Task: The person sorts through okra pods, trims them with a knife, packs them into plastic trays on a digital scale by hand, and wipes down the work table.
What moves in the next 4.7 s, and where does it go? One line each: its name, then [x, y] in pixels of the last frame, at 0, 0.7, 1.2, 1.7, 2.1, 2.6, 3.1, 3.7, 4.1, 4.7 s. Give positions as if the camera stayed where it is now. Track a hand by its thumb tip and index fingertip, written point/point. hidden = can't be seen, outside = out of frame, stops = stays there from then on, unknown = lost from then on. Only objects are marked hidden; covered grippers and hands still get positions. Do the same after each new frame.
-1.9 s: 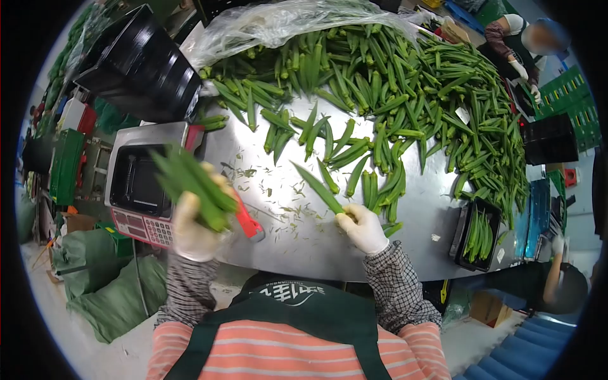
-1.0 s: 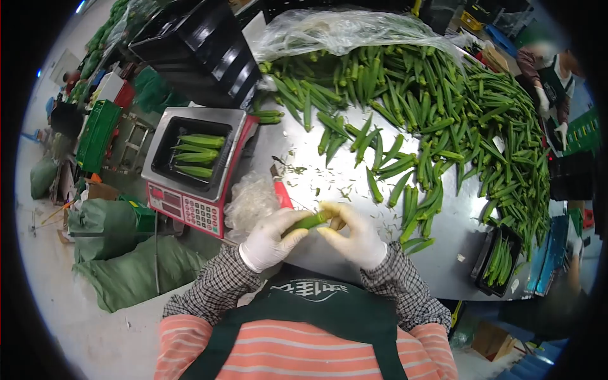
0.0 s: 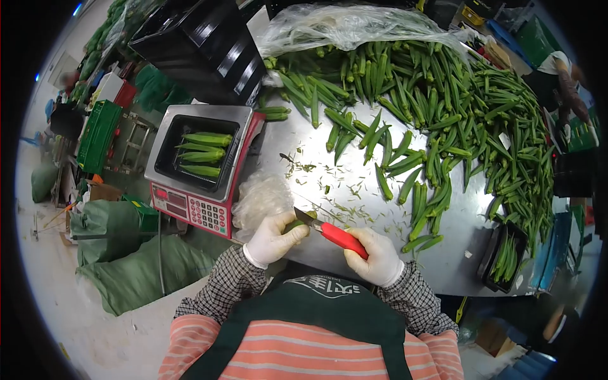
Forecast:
red utility knife: [336, 236] [352, 225] [342, 220] stops
large okra pod: [299, 222] [289, 228] [206, 173] hidden hidden hidden hidden hidden hidden hidden
okra pod: hidden hidden hidden [335, 130] [300, 158] [273, 168] [266, 174] [244, 213] [252, 217] hidden
bunch of okra pods: hidden hidden hidden hidden hidden hidden hidden [250, 211] [257, 215] [394, 273]
okra pod: [275, 110] [275, 110] [275, 110] [275, 110] [275, 110] [275, 110] [275, 110] [266, 112] [304, 134] hidden
left hand: [306, 230]/[309, 224] [290, 240]/[298, 220] [215, 175]/[217, 151] [299, 207]/[302, 189] [281, 158]/[295, 160] [273, 159]/[282, 158] [275, 163]/[281, 162] [254, 208]/[260, 199] [262, 211]/[269, 201] [385, 272]/[404, 261]
right hand: [348, 251]/[349, 233] [359, 242]/[364, 228] [351, 184]/[350, 173] [353, 139]/[353, 135] [315, 176]/[314, 164] [328, 131]/[323, 126] [313, 113]/[306, 102] [274, 117]/[274, 106] [312, 147]/[311, 154] [411, 276]/[397, 261]

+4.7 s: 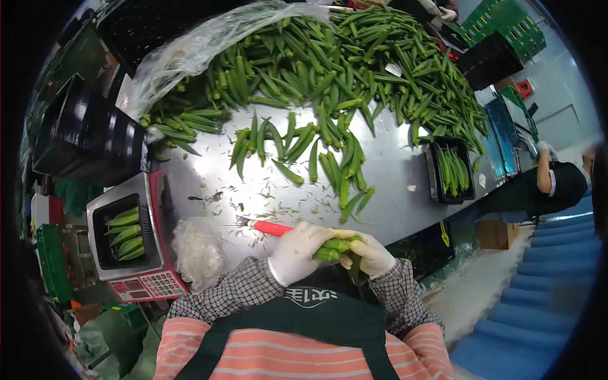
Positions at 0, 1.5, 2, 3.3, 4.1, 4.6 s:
bunch of okra pods: [333, 250] [305, 214] [316, 209] [303, 232] [101, 224] [78, 226]
left hand: [325, 252]/[334, 234] [304, 203]/[312, 195] [315, 204]/[318, 197] [302, 242]/[300, 216] [100, 235]/[93, 217] [82, 234]/[77, 219]
right hand: [350, 243]/[331, 236] [386, 178]/[379, 171] [341, 236]/[335, 222] [315, 225]/[308, 220] [302, 233]/[297, 227] [286, 239]/[283, 232]

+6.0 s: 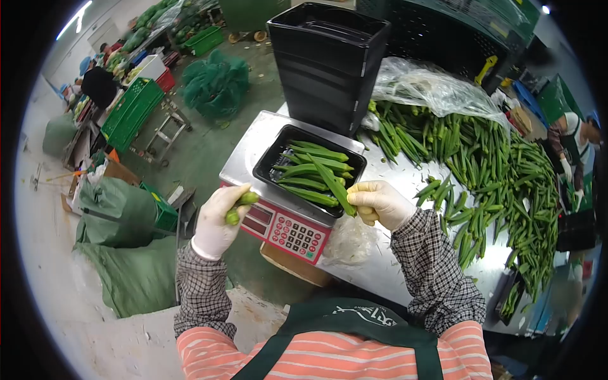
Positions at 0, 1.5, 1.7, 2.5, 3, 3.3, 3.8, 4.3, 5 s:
black plastic tray: [310, 171] [310, 171] [310, 171] [310, 171] [311, 169] [356, 194] [460, 258] [470, 287] [509, 304]
bunch of okra pods: [310, 180] [310, 180] [310, 180] [310, 180] [313, 174] [359, 198] [461, 262] [470, 289] [509, 305]
bunch of okra pods: [240, 206] [264, 164] [302, 168] hidden hidden hidden hidden hidden hidden
okra pod: [333, 183] [314, 170] [314, 170] [314, 170] [310, 169] [357, 199] [464, 263] hidden hidden
okra pod: hidden hidden hidden [211, 157] [207, 213] [222, 204] [342, 52] [305, 27] [280, 158]
left hand: [245, 208]/[247, 187] [250, 171]/[271, 142] [283, 170]/[310, 145] [213, 160]/[214, 133] [209, 213]/[207, 189] [232, 201]/[229, 181] [346, 53]/[353, 35] [308, 32]/[302, 30] [300, 158]/[286, 149]
right hand: [350, 196]/[347, 204] [454, 281]/[456, 275] [454, 275]/[456, 270] [411, 228]/[409, 220] [340, 190]/[341, 199] [392, 224]/[385, 221] [467, 294]/[464, 287] [472, 318]/[472, 314] [504, 318]/[495, 316]

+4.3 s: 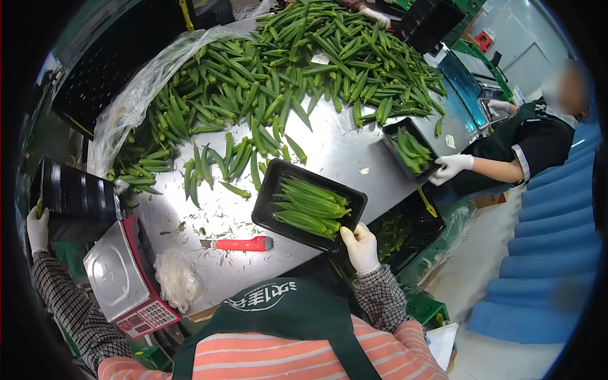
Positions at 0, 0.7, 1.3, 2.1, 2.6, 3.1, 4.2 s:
black plastic tray: [309, 206] [403, 153] stops
bunch of okra pods: [312, 208] [403, 155] stops
okra pod: [40, 208] [85, 308] [205, 243] [280, 220] [253, 214] hidden hidden
okra pod: hidden [302, 206] [300, 208] [300, 208] [265, 222] hidden hidden
bunch of okra pods: hidden hidden hidden hidden hidden [250, 198] [236, 196]
left hand: [42, 209]/[42, 210] [88, 298]/[84, 298] [201, 228]/[211, 223] [256, 201]/[284, 197] [249, 198]/[263, 191] [247, 190]/[257, 183] [233, 189]/[242, 179]
right hand: [343, 231]/[342, 226] [407, 175]/[398, 180] [308, 202]/[303, 199] [308, 208]/[301, 204] [333, 200]/[324, 194] [308, 148]/[308, 140] [276, 147]/[280, 143]

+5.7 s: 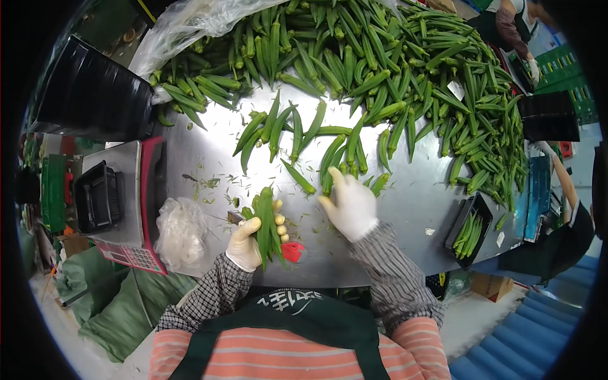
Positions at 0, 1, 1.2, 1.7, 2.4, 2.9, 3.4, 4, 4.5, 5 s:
bunch of okra pods: [264, 224] [258, 233] [257, 231] [243, 231] [228, 218] [140, 241] [96, 197] stops
bunch of okra pods: hidden hidden hidden hidden hidden hidden hidden hidden [348, 254] [320, 203]
left hand: [255, 219]/[278, 203] [248, 231]/[272, 213] [250, 232]/[268, 213] [236, 231]/[252, 212] [229, 232]/[233, 209] [141, 251]/[121, 220] [89, 219]/[74, 181] [275, 237]/[279, 216] [334, 253]/[353, 236] [326, 201]/[333, 195]
right hand: [334, 195]/[336, 179] [387, 244]/[390, 235] [387, 254]/[393, 238] [346, 178]/[344, 171] [308, 217]/[302, 210] [241, 200]/[237, 182] [254, 138]/[258, 130] [401, 238]/[403, 235] [359, 253]/[355, 245] [349, 216]/[356, 199]

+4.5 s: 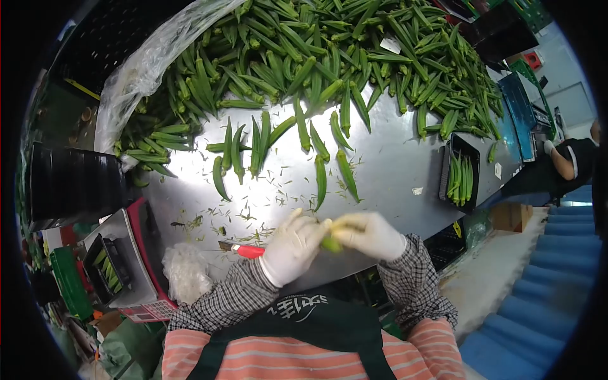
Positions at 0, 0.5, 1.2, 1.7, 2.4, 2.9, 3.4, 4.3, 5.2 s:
bunch of okra pods: [330, 242] [288, 205] [258, 191] [239, 201] [259, 222] [265, 237] [256, 246] [221, 245] [216, 231]
curved okra pod: [338, 131] [338, 131] [338, 131] [338, 131] [338, 131] [353, 170] [400, 249] hidden hidden
okra pod: [265, 131] [265, 131] [265, 131] [265, 131] [265, 131] [265, 131] [265, 131] [269, 125] [225, 223]
left hand: [318, 245]/[327, 224] [291, 200]/[299, 193] [265, 183]/[272, 178] [244, 195]/[251, 186] [264, 217]/[271, 208] [266, 229]/[277, 219] [255, 239]/[266, 228] [218, 239]/[228, 225] [210, 228]/[215, 211]
right hand: [337, 238]/[333, 231] [319, 207]/[321, 188] [303, 142]/[310, 127] [289, 146]/[281, 130] [384, 158]/[378, 143] [362, 177]/[348, 178] [416, 251]/[412, 244] [261, 138]/[278, 119] [213, 202]/[204, 188]

